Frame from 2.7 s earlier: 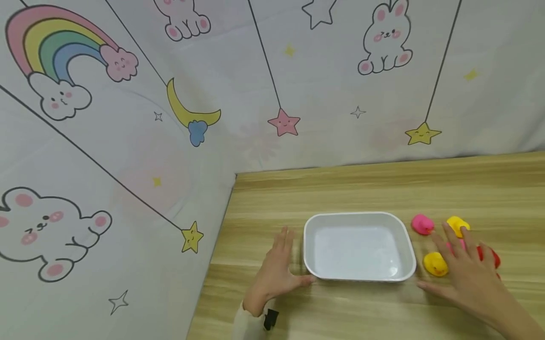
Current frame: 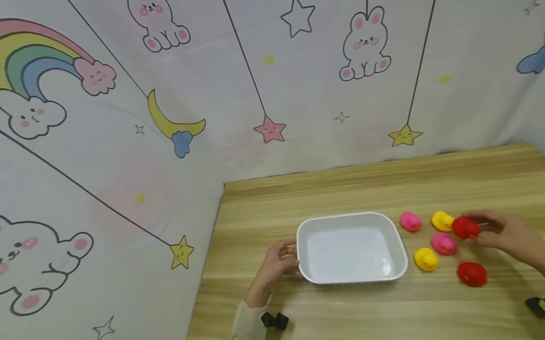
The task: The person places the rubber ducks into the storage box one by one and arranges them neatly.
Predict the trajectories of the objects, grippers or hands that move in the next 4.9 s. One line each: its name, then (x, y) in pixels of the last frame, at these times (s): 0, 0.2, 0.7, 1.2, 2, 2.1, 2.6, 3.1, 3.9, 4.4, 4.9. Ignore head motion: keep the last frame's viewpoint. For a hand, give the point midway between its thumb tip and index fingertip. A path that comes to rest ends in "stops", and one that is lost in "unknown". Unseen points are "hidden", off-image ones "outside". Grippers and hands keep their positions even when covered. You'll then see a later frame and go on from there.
red rubber duck: (466, 228) (461, 220) (433, 210) (388, 199) (339, 199) (333, 204) (315, 224) (316, 239) (319, 244) stops
right hand: (453, 227) (448, 217) (422, 208) (381, 199) (331, 199) (326, 204) (309, 224) (310, 239) (314, 246) (317, 240) (324, 236)

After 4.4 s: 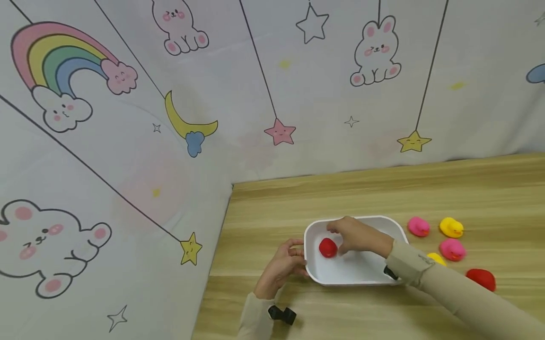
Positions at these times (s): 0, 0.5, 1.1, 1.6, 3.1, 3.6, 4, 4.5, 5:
yellow rubber duck: (436, 260) (436, 260) (436, 260) (436, 260) (434, 243) (425, 227) (409, 219) (377, 214) (357, 218)
right hand: (326, 240) (334, 236) (383, 227) (419, 246) (424, 240) (415, 223) (400, 217) (370, 214) (350, 219)

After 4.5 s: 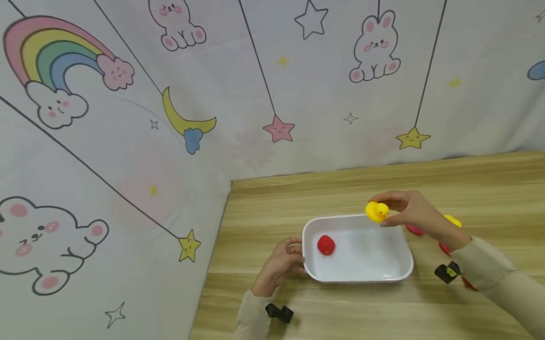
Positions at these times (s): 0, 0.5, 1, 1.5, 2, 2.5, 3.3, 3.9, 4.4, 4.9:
yellow rubber duck: (376, 212) (356, 216) (349, 226) (349, 237) (351, 243) stops
right hand: (369, 211) (349, 216) (343, 226) (341, 235) (343, 241) (344, 236) (376, 219) (424, 221) (472, 248) (480, 268)

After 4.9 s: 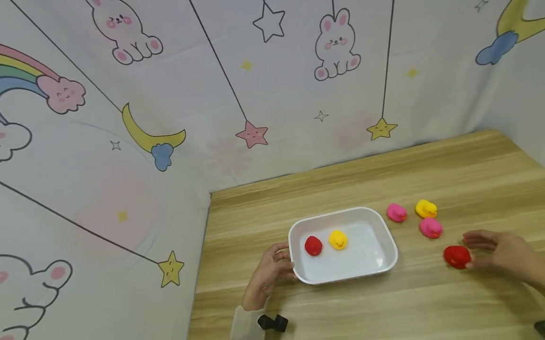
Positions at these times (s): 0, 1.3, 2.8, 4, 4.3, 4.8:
red rubber duck: (457, 257) (452, 234) (406, 206) (356, 222) (357, 226) (361, 232)
right hand: (455, 245) (442, 231) (400, 204) (349, 222) (348, 227) (350, 232)

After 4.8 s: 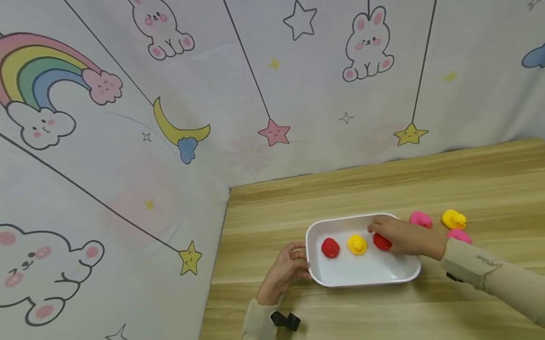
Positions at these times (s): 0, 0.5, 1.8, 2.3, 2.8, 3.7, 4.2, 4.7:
pink rubber duck: (459, 237) (459, 237) (459, 237) (459, 237) (460, 239) (451, 235) (439, 229) (427, 226)
right hand: (370, 240) (375, 239) (442, 222) (445, 234) (445, 238) (437, 234) (426, 228) (413, 227)

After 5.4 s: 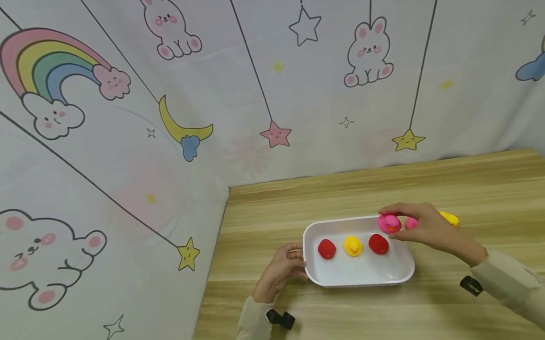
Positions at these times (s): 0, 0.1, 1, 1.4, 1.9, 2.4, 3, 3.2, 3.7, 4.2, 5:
pink rubber duck: (389, 224) (383, 222) (338, 237) (328, 256) (328, 264) (328, 273) stops
right hand: (377, 224) (371, 223) (328, 239) (318, 257) (318, 267) (318, 272) (328, 254) (338, 244) (377, 227) (405, 223) (404, 224)

